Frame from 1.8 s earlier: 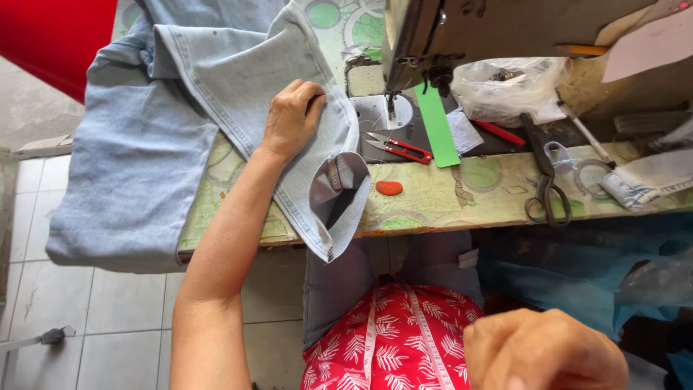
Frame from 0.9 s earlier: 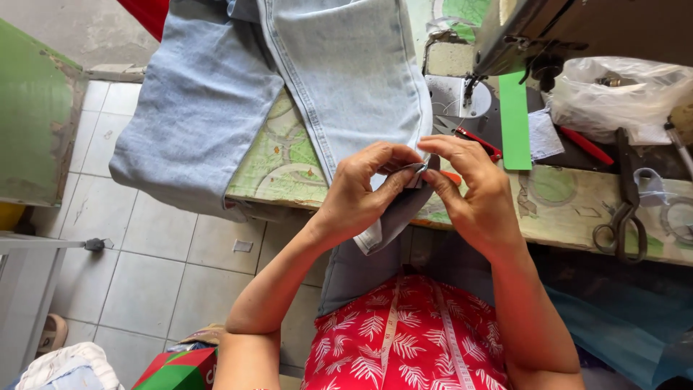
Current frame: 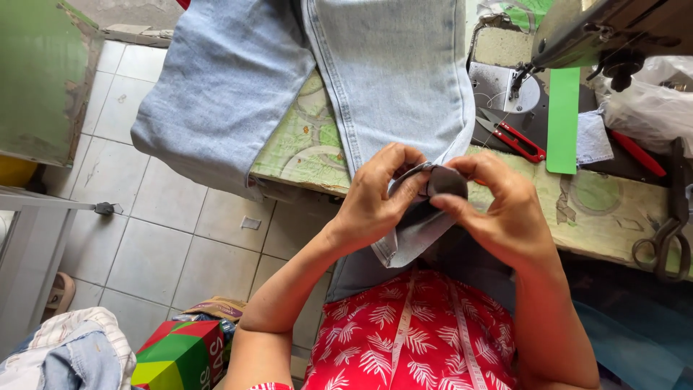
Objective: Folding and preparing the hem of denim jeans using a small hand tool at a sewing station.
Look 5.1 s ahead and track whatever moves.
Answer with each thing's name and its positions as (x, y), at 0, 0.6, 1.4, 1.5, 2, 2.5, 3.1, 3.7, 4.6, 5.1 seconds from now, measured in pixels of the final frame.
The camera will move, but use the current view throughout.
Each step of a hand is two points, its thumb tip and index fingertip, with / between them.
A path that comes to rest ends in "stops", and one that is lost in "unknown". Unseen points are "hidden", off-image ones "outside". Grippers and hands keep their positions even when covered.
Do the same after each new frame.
light blue denim jeans: (352, 87) (348, 88) (348, 92) (350, 90) (349, 91) (347, 96) (346, 100) stops
red thread snips: (512, 136) (512, 136) (512, 136) (512, 136) (512, 136) (504, 140) (567, 190) (464, 165) (467, 168) (468, 170)
left hand: (425, 176)/(426, 167) (417, 165)/(437, 148) (432, 165)/(419, 122) (437, 170)/(430, 128) (405, 150)/(423, 139) (423, 160)/(425, 149) (429, 150)/(433, 143) (434, 152)/(435, 142) stops
right hand: (431, 198)/(443, 171) (457, 177)/(461, 166) (487, 165)/(485, 174) (453, 176)/(447, 160) (449, 196)/(446, 175) (522, 139)/(509, 127) (544, 184)/(561, 145) (452, 166)/(455, 159) (449, 169)/(455, 166) (450, 173)/(457, 168)

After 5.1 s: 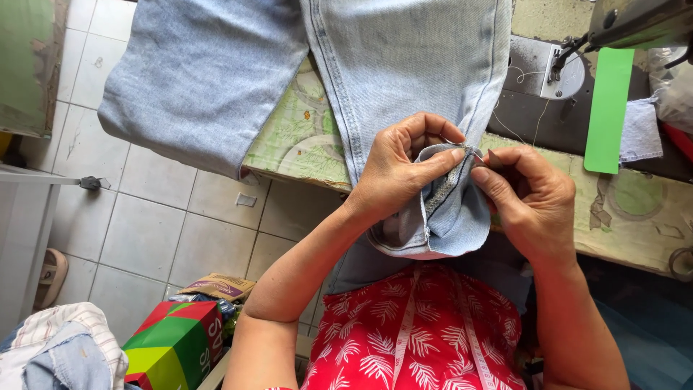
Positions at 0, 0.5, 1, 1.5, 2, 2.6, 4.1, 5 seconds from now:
red thread snips: (496, 169) (493, 169) (517, 174) (511, 165) (509, 164) (505, 163) (512, 160) (491, 169)
right hand: (475, 173)/(485, 168) (475, 175)/(482, 166) (477, 165)/(489, 166) (482, 162)/(483, 161) (483, 164)/(484, 165) (480, 163)/(484, 164) (482, 159)/(491, 166) (481, 172)/(485, 167)

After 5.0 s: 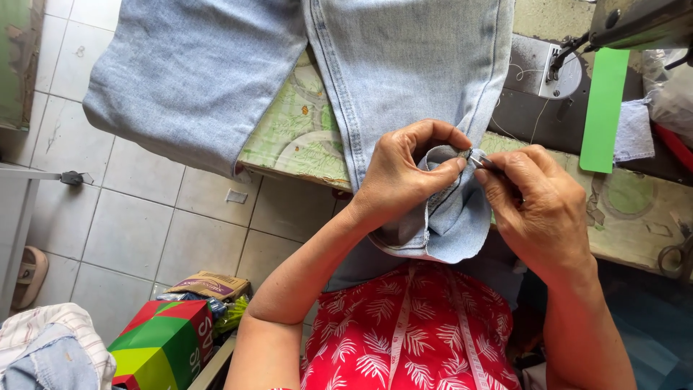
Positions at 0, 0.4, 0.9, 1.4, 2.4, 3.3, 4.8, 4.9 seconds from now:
red thread snips: (493, 168) (494, 169) (491, 168) (494, 169) (502, 172) (498, 170) (522, 173) (524, 173)

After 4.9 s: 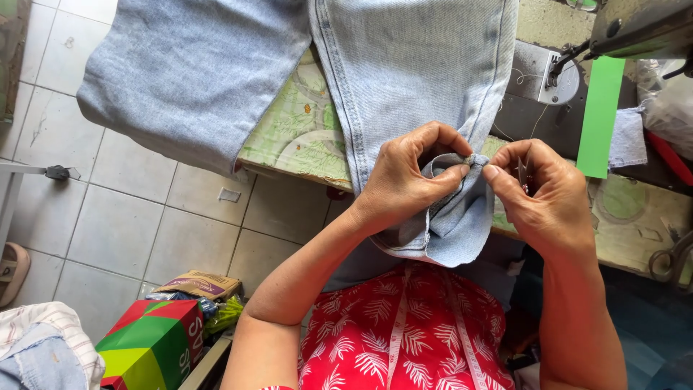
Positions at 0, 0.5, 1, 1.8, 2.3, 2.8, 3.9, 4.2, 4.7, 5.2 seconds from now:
red thread snips: (524, 175) (521, 179) (521, 174) (519, 163) (540, 152) (531, 154) (493, 170) (494, 181) (485, 172) (507, 168)
right hand: (487, 168)/(496, 173) (488, 170)/(494, 164) (493, 163)/(493, 162) (486, 157)/(490, 161) (507, 140)/(514, 147) (499, 139)/(504, 144) (482, 177)/(486, 164) (477, 179)/(474, 181) (479, 177)/(471, 181) (472, 168)/(479, 168)

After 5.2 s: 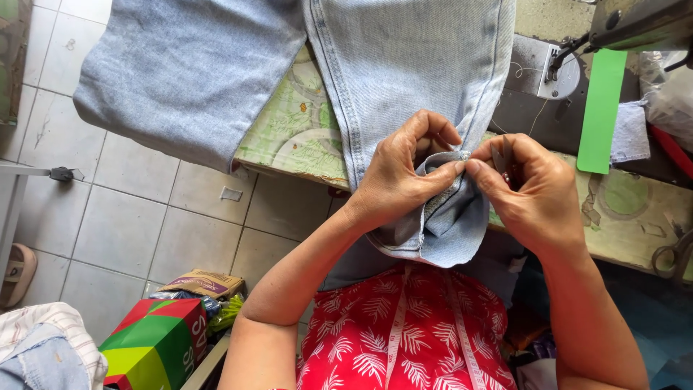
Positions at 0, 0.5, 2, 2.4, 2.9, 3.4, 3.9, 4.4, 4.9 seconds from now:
red thread snips: (505, 165) (529, 161) (485, 169) (487, 168) (492, 171) (500, 176) (492, 173) (492, 173) (512, 181)
left hand: (461, 165)/(455, 146) (453, 162)/(466, 160) stops
right hand: (470, 165)/(477, 165) (496, 154)/(498, 158) (478, 173)/(480, 170) (475, 172)/(478, 168) (478, 172)/(478, 170) (484, 175)/(483, 176) (476, 173)/(478, 173) (477, 174)/(479, 173) (486, 171)/(484, 177)

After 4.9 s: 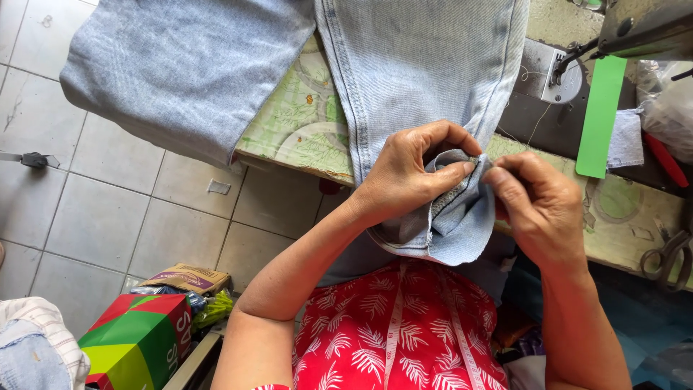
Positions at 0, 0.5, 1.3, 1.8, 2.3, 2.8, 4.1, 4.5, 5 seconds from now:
light blue denim jeans: (365, 85) (365, 85) (365, 84) (369, 77) (374, 74) (366, 79) (363, 106) (383, 110) (391, 119)
red thread snips: (519, 182) (518, 179) (530, 173) (538, 187) (540, 219) (493, 262) (505, 323) (503, 332) (479, 338)
left hand: (468, 167)/(477, 157) (466, 169)/(476, 159) (471, 163)/(474, 158) (482, 179)/(485, 162) (491, 184)/(495, 182) (450, 209)/(443, 217) (483, 336)/(486, 329) (485, 336)/(488, 329) (466, 333)/(471, 322)
right hand: (494, 172)/(491, 177) (480, 171)/(491, 165) (498, 165)/(507, 172) (492, 187)/(517, 158) (497, 208)/(510, 215) (463, 263)/(470, 241) (492, 311)/(492, 307) (489, 320)/(488, 317) (462, 327)/(463, 324)

